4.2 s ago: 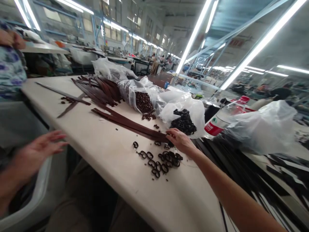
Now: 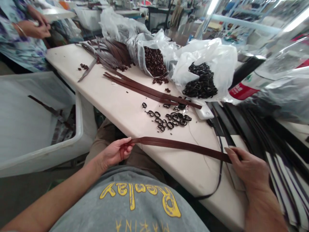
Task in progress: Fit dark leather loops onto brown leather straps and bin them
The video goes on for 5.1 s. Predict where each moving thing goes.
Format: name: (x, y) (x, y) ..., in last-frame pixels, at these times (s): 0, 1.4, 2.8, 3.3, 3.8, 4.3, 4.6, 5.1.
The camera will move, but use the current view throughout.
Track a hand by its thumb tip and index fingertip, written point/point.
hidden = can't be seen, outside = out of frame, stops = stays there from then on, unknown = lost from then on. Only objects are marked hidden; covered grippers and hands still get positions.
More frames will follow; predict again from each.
brown leather strap: (193, 148) (226, 153) (217, 143) (220, 148) (219, 148) (220, 148) (221, 148) (225, 149)
small dark leather loop: hidden hidden hidden hidden hidden hidden (170, 94) (153, 113)
left hand: (131, 139)/(133, 144) (154, 130)/(151, 139) (149, 114)/(149, 116) (160, 94)/(160, 95) (167, 92)/(163, 97) (166, 99)/(167, 98) (169, 94)/(169, 94) (153, 113)/(152, 110)
right hand: (227, 148)/(229, 150) (155, 132)/(156, 126) (156, 129)/(157, 133) (148, 142)/(151, 142) (150, 142)/(151, 143) (149, 142)/(150, 142) (150, 142)/(151, 142) (162, 120)/(163, 125)

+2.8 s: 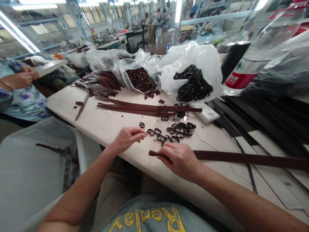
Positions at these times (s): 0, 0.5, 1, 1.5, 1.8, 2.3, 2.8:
brown leather strap: (234, 157) (241, 157) (240, 155) (241, 155) (242, 155) (248, 167) (249, 174)
small dark leather loop: hidden hidden hidden hidden (164, 107) (149, 138) (152, 143)
left hand: (147, 138)/(148, 138) (154, 110)/(154, 111) (160, 105)/(158, 110) (162, 112)/(162, 111) (163, 108)/(163, 107) (149, 139)/(147, 134) (151, 146)/(150, 139)
right hand: (158, 155)/(161, 158) (156, 169)/(158, 168) (157, 168)/(159, 167) (156, 168)/(158, 167) (157, 168)/(158, 167) (161, 145)/(164, 149) (160, 146)/(162, 150)

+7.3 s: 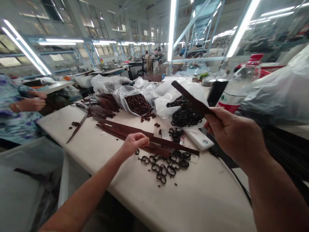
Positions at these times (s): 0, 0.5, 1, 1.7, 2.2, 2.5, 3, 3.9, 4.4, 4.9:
brown leather strap: (198, 106) hidden hidden (226, 93) (221, 96) (220, 96) (202, 108) (139, 162) (137, 172) (139, 176)
left hand: (150, 138)/(148, 142) (128, 136)/(129, 130) (123, 167)/(123, 154) (156, 138)/(157, 140) (159, 131)/(160, 129) (162, 128)/(162, 129) (159, 129)/(158, 129) (119, 157)/(116, 160) (117, 170)/(120, 162) (127, 173)/(131, 168)

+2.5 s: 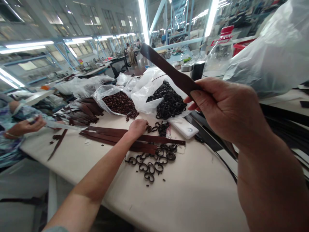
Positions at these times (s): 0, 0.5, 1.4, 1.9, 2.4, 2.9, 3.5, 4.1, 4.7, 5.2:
brown leather strap: (184, 82) (169, 99) (116, 171) (115, 182) (119, 185) (117, 182) (163, 185) (173, 188) (118, 191) (112, 182)
left hand: (147, 125)/(148, 126) (144, 126)/(142, 127) (95, 170)/(93, 172) (89, 186)/(97, 174) (103, 186)/(112, 178) (98, 184)/(109, 176) (100, 189)/(106, 181) (114, 200)/(118, 190) (105, 194)/(109, 183) (105, 187)/(116, 176)
right hand: (192, 93)/(186, 93) (181, 105)/(173, 101) (122, 172)/(137, 177) (123, 182)/(137, 189) (120, 184)/(134, 192) unknown

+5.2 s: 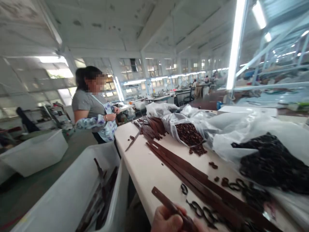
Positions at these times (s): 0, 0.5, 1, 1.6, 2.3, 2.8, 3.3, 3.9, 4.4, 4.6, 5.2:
brown leather strap: (181, 218) (189, 228) outside outside outside (217, 219) outside hidden outside outside outside
left hand: (177, 216)/(183, 212) (183, 227)/(184, 213) (179, 226)/(180, 219) (169, 209)/(167, 202) (163, 200)/(162, 194) (164, 193)/(161, 188) outside outside (263, 204)/(258, 197) (264, 197)/(258, 189) (243, 175)/(241, 180)

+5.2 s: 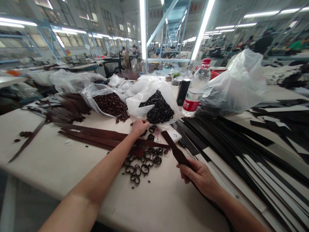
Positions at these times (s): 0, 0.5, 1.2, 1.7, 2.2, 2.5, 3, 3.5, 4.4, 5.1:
brown leather strap: (186, 164) (194, 179) (145, 226) outside (83, 210) (86, 195) (50, 209) (44, 218) outside outside
translucent plastic sleeve: hidden hidden (95, 200) outside (58, 222) (43, 229) outside outside outside outside
left hand: (147, 123)/(147, 126) (130, 124)/(129, 127) (85, 208)/(83, 212) (60, 197)/(60, 197) outside/(91, 220) outside outside outside outside outside
right hand: (179, 164)/(178, 168) (180, 162)/(178, 166) (120, 192)/(117, 199) (71, 231)/outside (30, 195)/(39, 197) (38, 174)/(44, 176) outside outside outside outside

